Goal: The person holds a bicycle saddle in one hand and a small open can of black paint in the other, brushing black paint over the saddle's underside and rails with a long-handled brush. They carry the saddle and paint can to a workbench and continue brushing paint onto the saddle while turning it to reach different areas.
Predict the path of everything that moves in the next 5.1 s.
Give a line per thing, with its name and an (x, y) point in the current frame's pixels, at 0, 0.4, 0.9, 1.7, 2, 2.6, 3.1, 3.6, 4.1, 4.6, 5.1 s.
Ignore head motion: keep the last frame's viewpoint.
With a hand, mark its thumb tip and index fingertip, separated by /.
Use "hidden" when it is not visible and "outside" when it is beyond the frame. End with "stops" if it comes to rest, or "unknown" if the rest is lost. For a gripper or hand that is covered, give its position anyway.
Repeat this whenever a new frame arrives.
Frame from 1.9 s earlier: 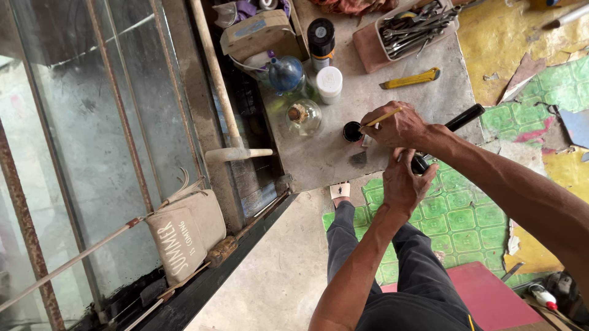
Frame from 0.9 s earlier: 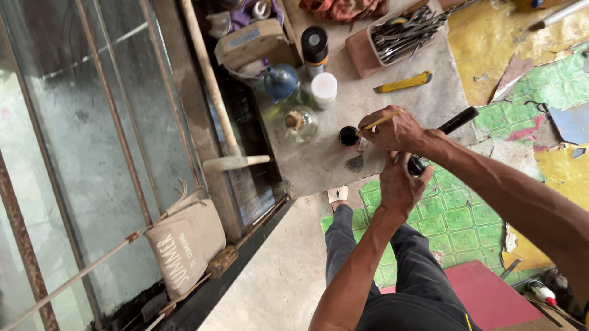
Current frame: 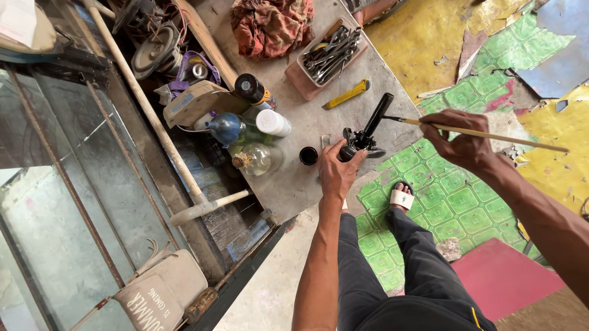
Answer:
black bicycle saddle with seatpost: (359, 143) (357, 142) (359, 142) (358, 142) (355, 142) (357, 142) (354, 140) (355, 141) (355, 140) (376, 151) (379, 151)
long wooden-handled paintbrush: (474, 132) (461, 138) (468, 123) (485, 103) (463, 122) (476, 121) (454, 136) (438, 138) (460, 127) (463, 131) (470, 125)
left hand: (366, 153)/(343, 141) (365, 152)/(342, 141) (366, 151)/(343, 139) (365, 152)/(342, 142) (362, 151)/(340, 141) (364, 150)/(340, 140) (357, 147)/(339, 137) (357, 147)/(339, 137) (359, 149)/(339, 139) (393, 163)/(367, 152) (401, 169)/(378, 156)
right hand: (425, 127)/(425, 122) (416, 129)/(414, 125) (418, 112)/(417, 111) (431, 96)/(430, 96) (414, 122)/(414, 118) (423, 116)/(422, 113) (407, 134)/(406, 130) (402, 135)/(400, 131) (409, 118)/(408, 115) (412, 128)/(414, 126) (425, 124)/(425, 122)

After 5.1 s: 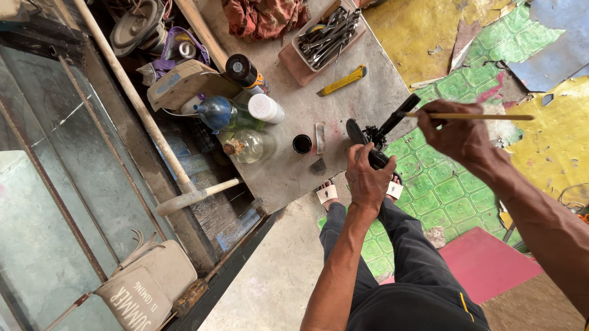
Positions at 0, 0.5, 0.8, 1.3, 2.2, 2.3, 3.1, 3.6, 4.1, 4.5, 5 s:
black bicycle saddle with seatpost: (373, 141) (378, 141) (379, 146) (374, 148) (376, 150) (376, 150) (377, 151) (335, 201) (320, 211) (319, 212) (315, 209)
long wooden-handled paintbrush: (465, 116) (459, 128) (512, 123) (492, 139) (421, 190) (420, 189) (422, 191) (381, 106) (343, 118) (346, 119) (351, 126)
left hand: (394, 159)/(371, 145) (405, 162)/(383, 150) (413, 167)/(384, 157) (402, 171)/(378, 158) (379, 176)/(381, 158) (368, 168)/(368, 157) (366, 132)/(384, 144) (337, 199)/(343, 207) (319, 215)/(328, 214) (318, 215)/(327, 211) (314, 213)/(322, 211)
right hand: (420, 114)/(421, 112) (419, 129)/(420, 125) (450, 107)/(453, 109) (450, 123)/(450, 121) (399, 184)/(402, 168) (400, 181)/(402, 166) (401, 184)/(397, 169) (346, 123)/(343, 120) (318, 129)/(317, 126) stops

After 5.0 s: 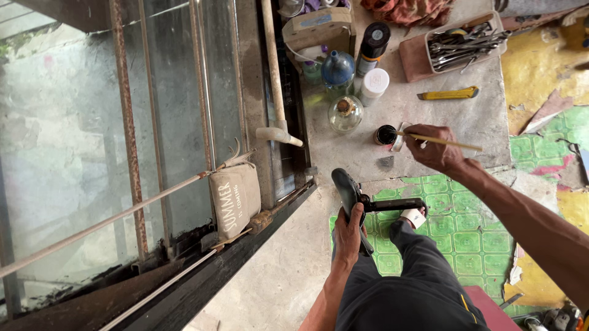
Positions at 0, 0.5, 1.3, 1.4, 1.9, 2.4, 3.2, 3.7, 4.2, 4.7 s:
black bicycle saddle with seatpost: (358, 202) (346, 183) (409, 83) (409, 80) (412, 63) (412, 53) (419, 40) (421, 38) stops
long wooden-handled paintbrush: (435, 140) (507, 136) outside outside outside outside outside outside outside outside
left hand: (359, 205)/(361, 207) (350, 192)/(349, 187) (423, 102)/(397, 73) (424, 100)/(396, 72) (432, 81)/(398, 50) (432, 67)/(407, 47) (428, 53)/(416, 59) stops
right hand: (399, 132)/(397, 130) (496, 122)/(487, 134) (511, 127)/(508, 121) (522, 125)/(518, 120) (544, 123)/(539, 117) outside outside outside outside outside

